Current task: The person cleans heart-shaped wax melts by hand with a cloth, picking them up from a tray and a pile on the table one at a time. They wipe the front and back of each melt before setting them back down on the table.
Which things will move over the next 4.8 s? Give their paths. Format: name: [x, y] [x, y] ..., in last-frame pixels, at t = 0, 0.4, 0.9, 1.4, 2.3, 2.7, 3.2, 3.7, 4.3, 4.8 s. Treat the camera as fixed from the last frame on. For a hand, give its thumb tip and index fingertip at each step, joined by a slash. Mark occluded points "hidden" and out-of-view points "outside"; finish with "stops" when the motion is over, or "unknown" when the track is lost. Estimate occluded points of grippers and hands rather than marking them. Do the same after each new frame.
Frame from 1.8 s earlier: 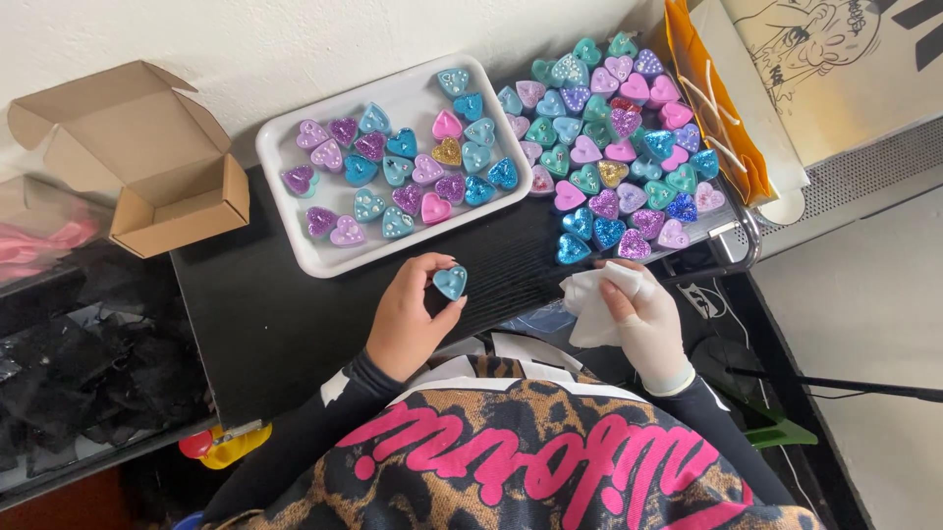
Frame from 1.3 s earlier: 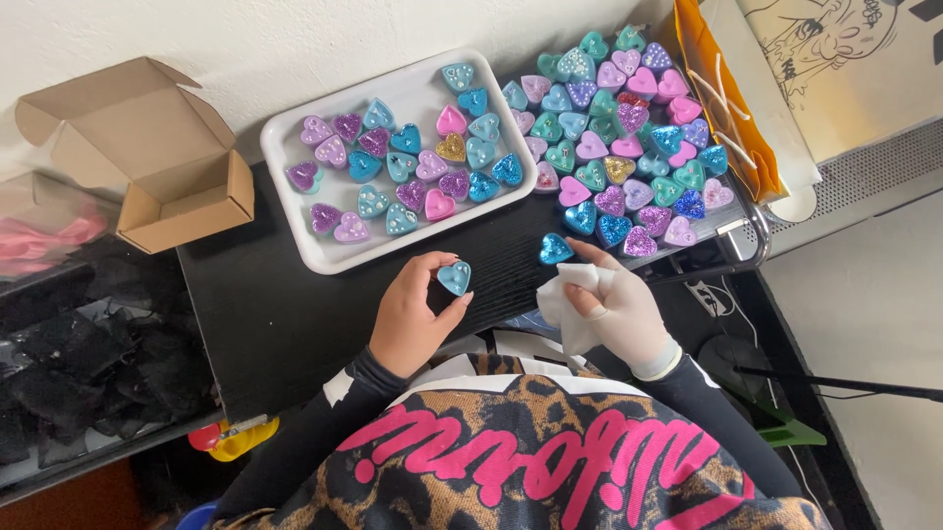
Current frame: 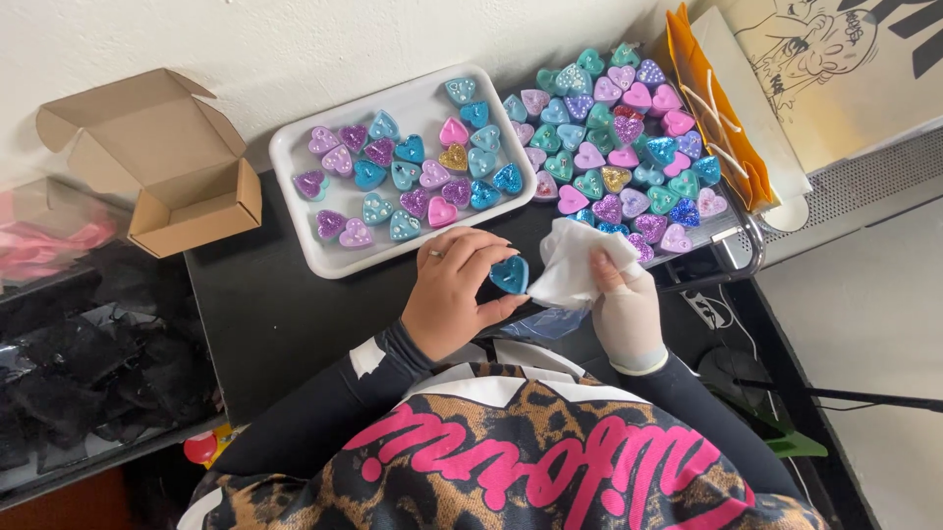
white cloth: [575, 262] [539, 276] [527, 280] [543, 307] [524, 320] [549, 277] [538, 287] [547, 278] [539, 291] [554, 275]
blue glitter heart wax melt: [510, 274] [513, 284] [496, 269] [493, 273] [495, 275] [517, 285] [523, 290] [522, 294] [526, 294] [538, 287]
left hand: [518, 297]/[508, 250] [524, 304]/[513, 262] [503, 285]/[496, 242] [506, 298]/[498, 249] [507, 294]/[505, 254] [526, 314]/[523, 261] [527, 313]/[530, 259] [524, 311]/[528, 271] [532, 313]/[526, 270] [539, 321]/[547, 261]
right hand: [598, 256]/[580, 243] [542, 278]/[508, 250] [538, 290]/[510, 244] [550, 309]/[523, 283] [515, 328]/[502, 305] [575, 270]/[525, 253] [552, 283]/[505, 267] [551, 284]/[521, 258] [560, 286]/[509, 277] [571, 279]/[527, 268]

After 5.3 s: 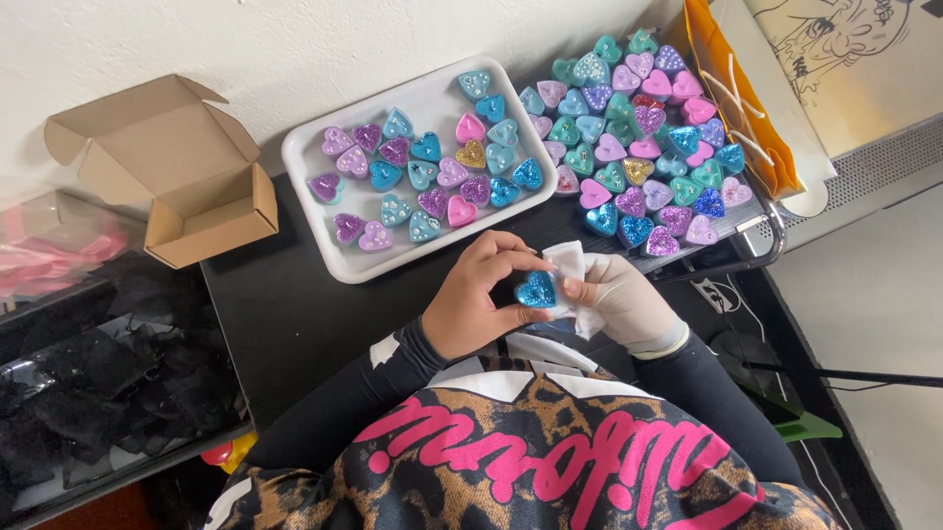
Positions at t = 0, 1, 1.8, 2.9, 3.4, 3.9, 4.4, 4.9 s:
white cloth: [570, 283] [552, 297] [542, 275] [536, 276] [547, 270] [552, 262] [530, 287] [556, 254]
light blue heart wax melt: [466, 275] [466, 275] [466, 275] [466, 275] [462, 271] [520, 274] [500, 256] [528, 282]
blue glitter heart wax melt: [536, 290] [467, 225] [348, 258] [378, 230] stops
left hand: [549, 322]/[546, 267] [486, 246]/[475, 202] [373, 270]/[344, 245] [386, 245]/[357, 221] [472, 294]/[461, 246] [535, 298]/[523, 239] [521, 281]/[508, 224] [542, 322]/[539, 260]
right hand: [568, 282]/[552, 285] [544, 304]/[539, 278] [543, 287]/[533, 250] [540, 285]/[528, 250] [548, 277]/[536, 246] [539, 274]/[520, 259] [534, 306]/[517, 275] [575, 259]/[532, 244]

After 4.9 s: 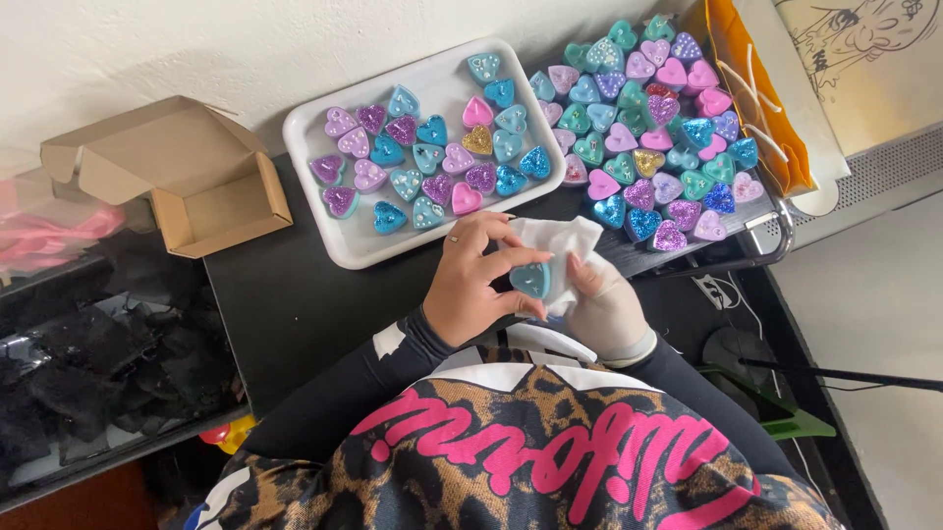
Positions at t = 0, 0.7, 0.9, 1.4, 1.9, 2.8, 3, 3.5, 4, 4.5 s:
white cloth: [560, 250] [572, 264] [568, 251] [546, 265] [572, 261] [560, 289] [557, 287] [548, 283] [550, 294] [661, 313]
light blue heart wax melt: [530, 278] [517, 259] [528, 268] [512, 262] [532, 261] [441, 224] [365, 237] [337, 242] [342, 235] [355, 233]
left hand: [545, 319]/[543, 256] [538, 291]/[528, 230] [541, 303]/[523, 224] [525, 285]/[525, 233] [527, 282]/[524, 224] [464, 246]/[440, 204] [391, 247]/[351, 218] [363, 249]/[308, 220] [368, 250]/[308, 205] [558, 311]/[538, 267]
right hand: [579, 256]/[535, 240] [586, 258]/[560, 258] [562, 271]/[543, 236] [521, 291]/[526, 239] [550, 265]/[546, 239] [575, 298]/[559, 286] [571, 293]/[556, 281] [561, 291]/[546, 275] [555, 297]/[541, 289] [704, 309]/[654, 299]

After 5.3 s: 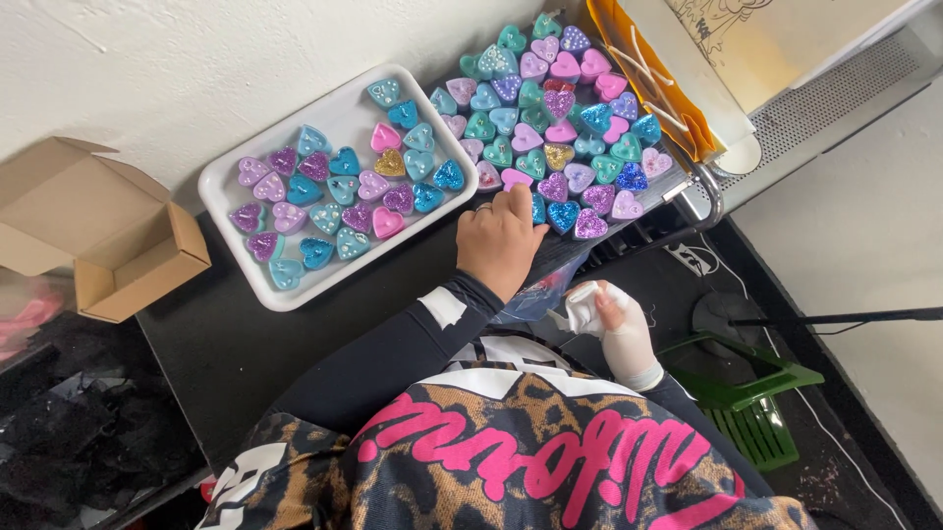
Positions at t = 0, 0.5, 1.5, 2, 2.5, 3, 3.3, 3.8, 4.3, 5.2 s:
white cloth: [584, 308] [600, 288] [560, 284] [624, 265] [599, 255] [548, 307] [500, 319] [511, 299] [534, 273] [458, 310]
teal blue heart wax melt: [536, 209] [533, 210] [395, 276] [397, 274] [396, 278] [383, 281] [375, 282] [375, 287] [379, 288] [337, 295]
lilac heart wax melt: [628, 205] [628, 205] [628, 205] [628, 205] [619, 208] [534, 271] [460, 285] [439, 273] stops
purple glitter heart wax melt: [591, 224] [591, 224] [556, 230] [517, 237] [517, 237] [517, 237] [517, 237] [517, 237] [517, 237] [432, 313]
left hand: [544, 227]/[518, 195] [539, 222]/[518, 193] [410, 294]/[392, 253] [416, 292]/[398, 255] [417, 294]/[401, 256] [415, 295]/[396, 261] [416, 294]/[395, 261] [421, 302]/[402, 267] [419, 301]/[403, 269] [431, 350]/[427, 267]
right hand: [602, 293]/[574, 299] [620, 270]/[609, 264] [552, 279]/[577, 228] [652, 224]/[652, 216] [594, 224]/[632, 208] [541, 282]/[558, 247] [472, 311]/[476, 264] [493, 308]/[511, 251] [503, 272]/[543, 227] [434, 344]/[416, 291]

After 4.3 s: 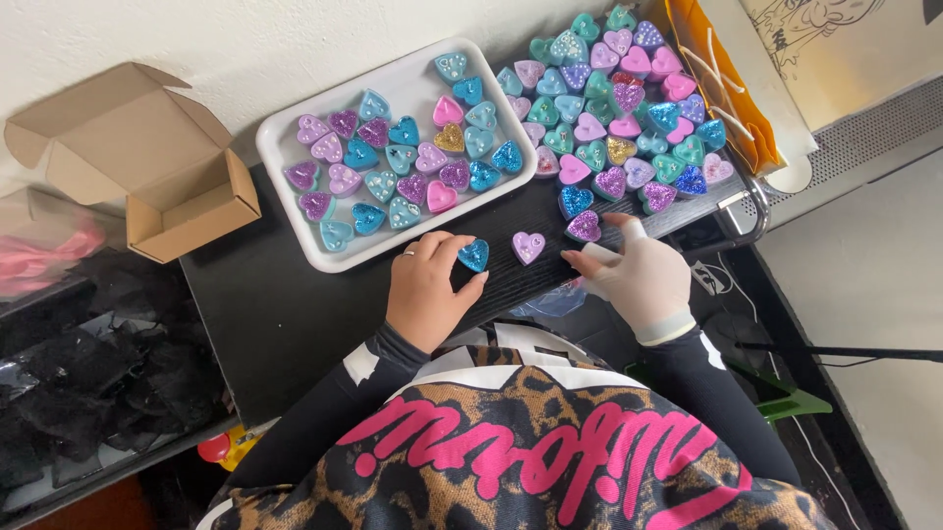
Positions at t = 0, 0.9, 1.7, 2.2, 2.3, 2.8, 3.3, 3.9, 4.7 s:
white cloth: [597, 265] [531, 289] [573, 229] [516, 272] [512, 277] [483, 306] [484, 295] [478, 276] [515, 275]
teal blue heart wax melt: [473, 255] [444, 259] stops
purple glitter heart wax melt: [584, 227] [500, 290] [494, 291] [488, 291] [488, 294] [451, 276] [445, 282] [486, 297] [460, 283]
left hand: [482, 277]/[471, 243] [498, 325]/[499, 244] [485, 323]/[497, 268] [485, 317]/[488, 252] [486, 321]/[488, 254] [468, 298]/[452, 259] [472, 312]/[444, 258] [502, 318]/[475, 272] [486, 310]/[448, 266]
right hand: [567, 259]/[611, 221] [502, 320]/[492, 265] [568, 241]/[560, 204] [509, 284]/[491, 273] [506, 313]/[484, 272] [470, 300]/[469, 282] [470, 309]/[461, 300] [515, 275]/[466, 278] [514, 264]/[495, 256]

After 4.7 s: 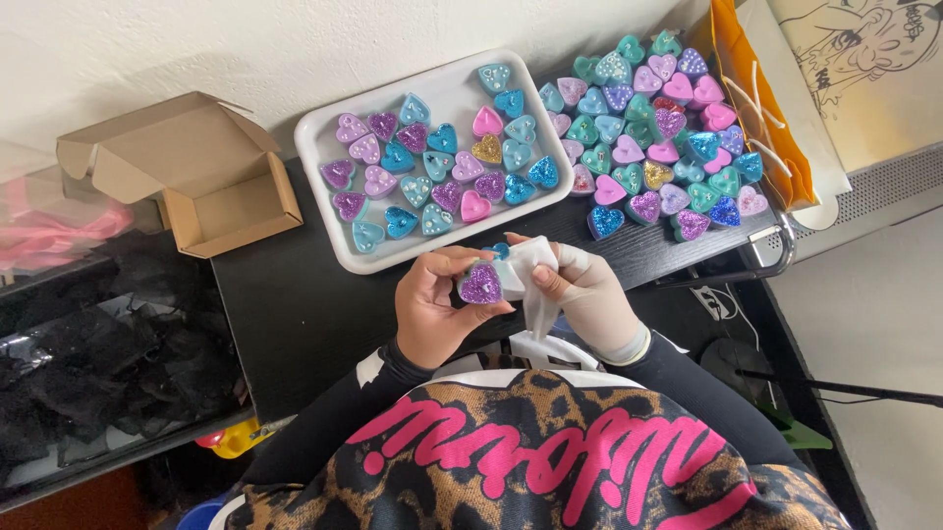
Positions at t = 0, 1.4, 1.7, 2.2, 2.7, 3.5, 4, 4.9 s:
white cloth: [533, 280] [534, 295] [538, 252] [504, 325] [611, 315] [622, 329] [627, 308] [569, 268]
lilac heart wax melt: [545, 260] [545, 260] [545, 260] [545, 260] [545, 260] [545, 260] [545, 260] [561, 279]
purple glitter heart wax melt: [480, 284] [502, 287] [499, 278] [471, 262] [415, 194] [435, 131] [447, 93] [447, 93]
left hand: [505, 312]/[471, 266] [511, 318]/[503, 265] [510, 306]/[497, 254] [487, 288]/[466, 247] [437, 210]/[406, 156] [444, 118]/[442, 54] [545, 296]/[546, 229] [569, 309]/[546, 270]
right hand: [534, 269]/[514, 260] [521, 288]/[525, 273] [553, 242]/[547, 220] [512, 318]/[504, 309] [647, 314]/[622, 295] [651, 321]/[637, 303] [655, 299]/[644, 283] [577, 291]/[556, 250]

